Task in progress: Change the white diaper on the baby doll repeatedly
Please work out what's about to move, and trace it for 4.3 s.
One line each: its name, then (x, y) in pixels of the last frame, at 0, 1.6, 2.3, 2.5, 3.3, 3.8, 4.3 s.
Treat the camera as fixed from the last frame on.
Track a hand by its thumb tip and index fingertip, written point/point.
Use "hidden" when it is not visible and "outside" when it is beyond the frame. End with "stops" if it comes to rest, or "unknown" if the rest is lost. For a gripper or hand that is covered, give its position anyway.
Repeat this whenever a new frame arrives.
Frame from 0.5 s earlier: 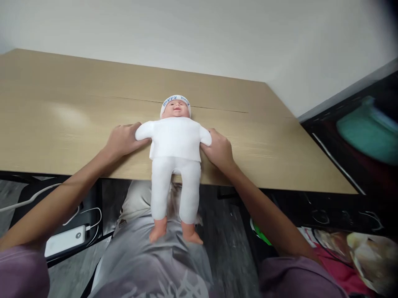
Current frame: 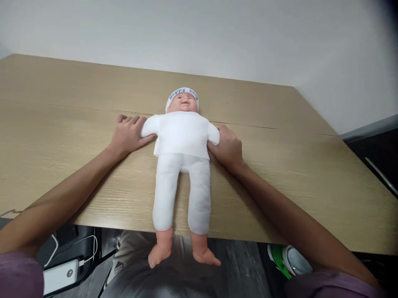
baby doll in white outfit: (182, 152) (185, 142) (185, 142) (185, 142) (185, 142) (185, 142) (185, 133)
white disposable diaper: outside outside hidden outside outside (179, 291) (180, 269)
right hand: (206, 138)/(211, 131) (219, 267)/(216, 250) outside outside (172, 263)/(172, 226) (166, 233)/(168, 205) (167, 235)/(166, 210)

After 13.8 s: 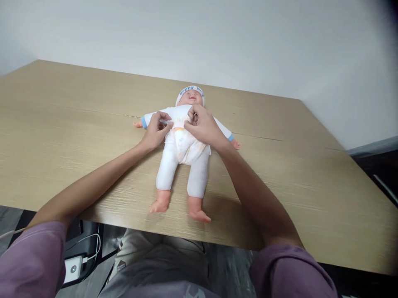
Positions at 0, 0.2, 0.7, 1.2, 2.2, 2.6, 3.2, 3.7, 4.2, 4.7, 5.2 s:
baby doll in white outfit: (185, 131) (185, 131) (185, 131) (185, 131) (185, 131) (185, 131) (185, 131) (186, 126) outside (167, 287) (173, 291)
white disposable diaper: (185, 144) (183, 143) (187, 143) (187, 141) (187, 142) (187, 143) (187, 143) (186, 140) (186, 140) (186, 264) (191, 268)
right hand: (188, 124)/(192, 121) (194, 135)/(194, 136) (188, 164)/(193, 166) (188, 168)/(187, 162) (194, 159)/(198, 160) (192, 159)/(194, 162) (201, 166)/(200, 161) (206, 128)/(212, 122) (245, 244)/(227, 227) (191, 270)/(191, 269) (198, 246)/(198, 248)

